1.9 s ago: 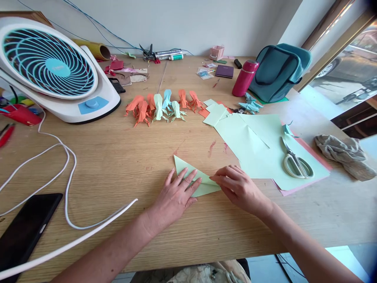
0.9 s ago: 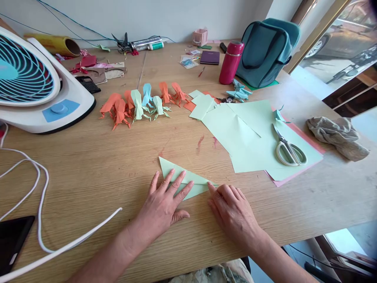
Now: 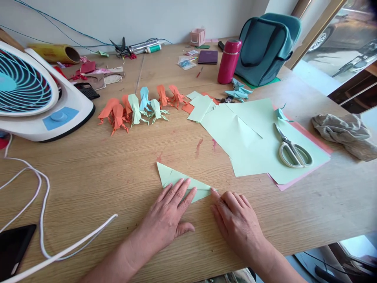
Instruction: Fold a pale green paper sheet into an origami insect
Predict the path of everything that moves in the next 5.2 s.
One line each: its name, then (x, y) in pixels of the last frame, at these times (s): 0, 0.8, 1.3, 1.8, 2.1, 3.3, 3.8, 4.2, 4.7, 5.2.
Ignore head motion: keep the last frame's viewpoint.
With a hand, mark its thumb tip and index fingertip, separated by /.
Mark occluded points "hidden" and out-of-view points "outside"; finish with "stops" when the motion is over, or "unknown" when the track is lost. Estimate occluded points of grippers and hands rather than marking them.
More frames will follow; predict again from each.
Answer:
left hand: (197, 228)/(196, 190) (211, 229)/(207, 190) (211, 226)/(208, 188) (213, 227)/(210, 188) (214, 226)/(210, 189) (201, 235)/(208, 196) (200, 232)/(203, 195) (193, 198)/(193, 191) (197, 190)/(188, 181) (191, 187)/(184, 175)
right hand: (216, 205)/(209, 191) (216, 204)/(210, 192) (218, 205)/(213, 194) (220, 204)/(214, 195) (221, 203)/(214, 194) (197, 179)/(185, 179) (204, 191)/(187, 182) (208, 194)/(186, 180) (208, 194)/(189, 173) (208, 194)/(187, 175)

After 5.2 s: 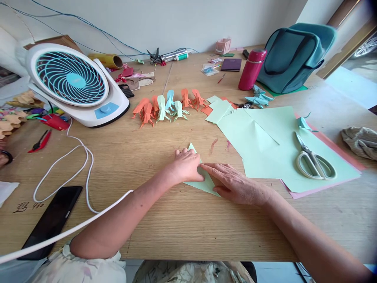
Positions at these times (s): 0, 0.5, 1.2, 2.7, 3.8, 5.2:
pale green folded paper triangle: (198, 173) (195, 171) (195, 172) (199, 169) (211, 164) (194, 167)
left hand: (201, 179)/(196, 168) (196, 175)/(192, 164) (188, 167)/(183, 160) (197, 157)/(191, 151) (186, 157)/(195, 143) (194, 160)/(197, 159)
right hand: (217, 187)/(200, 167) (218, 187)/(198, 176) (217, 187)/(199, 179) (209, 174)/(214, 180) (219, 165)/(221, 175) (213, 172)/(222, 181)

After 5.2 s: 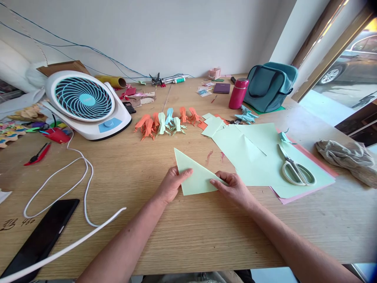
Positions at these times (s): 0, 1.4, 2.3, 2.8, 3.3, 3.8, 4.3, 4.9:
pale green folded paper triangle: (193, 176) (206, 179) (208, 186) stops
left hand: (193, 169)/(196, 169) (196, 182)/(194, 187) (206, 199)/(209, 190) (206, 200)/(206, 195) (204, 199)/(205, 195) (204, 198)/(206, 195) (204, 199)/(207, 197) (205, 198)/(208, 198)
right hand: (210, 180)/(218, 189) (219, 178)/(215, 168) (224, 184)/(220, 184) (221, 193)/(218, 196) (223, 191)/(220, 195) (223, 190)/(217, 195) (225, 192)/(217, 196) (225, 204)/(216, 205)

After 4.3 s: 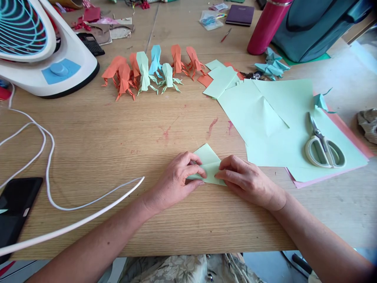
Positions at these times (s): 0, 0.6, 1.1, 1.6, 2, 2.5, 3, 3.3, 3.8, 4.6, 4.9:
left hand: (201, 180)/(205, 179) (201, 179)/(206, 180) (199, 178)/(206, 180) (199, 193)/(210, 184) (203, 199)/(208, 183) (206, 202)/(206, 185) (213, 200)/(206, 187) (215, 201)/(207, 185) (206, 215)/(201, 181) (207, 203)/(192, 173) (207, 199)/(193, 171)
right hand: (228, 174)/(218, 179) (227, 190)/(216, 189) (227, 192)/(214, 190) (227, 192)/(213, 188) (226, 193)/(213, 186) (223, 194)/(212, 190) (221, 191)/(216, 192) (222, 189)/(216, 193) (226, 190)/(213, 179) (207, 186)/(204, 167) (209, 185)/(209, 165)

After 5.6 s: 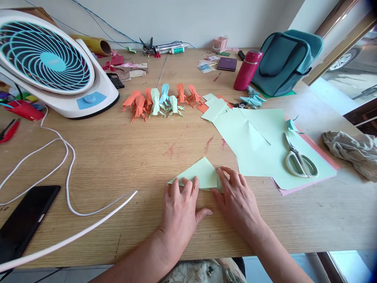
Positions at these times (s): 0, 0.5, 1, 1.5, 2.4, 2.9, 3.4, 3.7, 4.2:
pale green folded paper triangle: (200, 175) (201, 175) (202, 177) (199, 183) (199, 182) (200, 185) (199, 185) (198, 186) (202, 242)
left hand: (208, 208)/(197, 178) (206, 209)/(198, 179) (206, 207)/(196, 177) (198, 189)/(196, 173) (195, 186)/(194, 169) (189, 180)/(190, 166) (177, 176)/(186, 165) (175, 175)/(187, 165) (172, 170)/(181, 165)
right hand: (213, 186)/(215, 170) (211, 190)/(213, 173) (222, 182)/(218, 176) (215, 195)/(205, 193) (220, 202)/(216, 202) unknown

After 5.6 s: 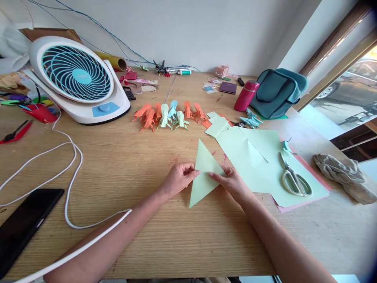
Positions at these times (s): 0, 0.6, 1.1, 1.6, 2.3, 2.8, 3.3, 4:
pale green folded paper triangle: (204, 173) (206, 173) (205, 174) (206, 171) (204, 173) (200, 179) (201, 183) (202, 174)
left hand: (202, 173)/(193, 179) (199, 172)/(194, 182) (197, 173)/(195, 182) (198, 171)/(197, 180) (199, 169)/(202, 174) (198, 169)/(200, 168) (201, 172)/(200, 169) (201, 168)/(198, 167)
right hand: (209, 173)/(207, 175) (211, 171)/(206, 170) (211, 171)/(208, 173) (211, 171)/(209, 170) (211, 172)/(208, 171) (212, 175)/(204, 173) (212, 176)/(204, 176) (204, 184)/(199, 180)

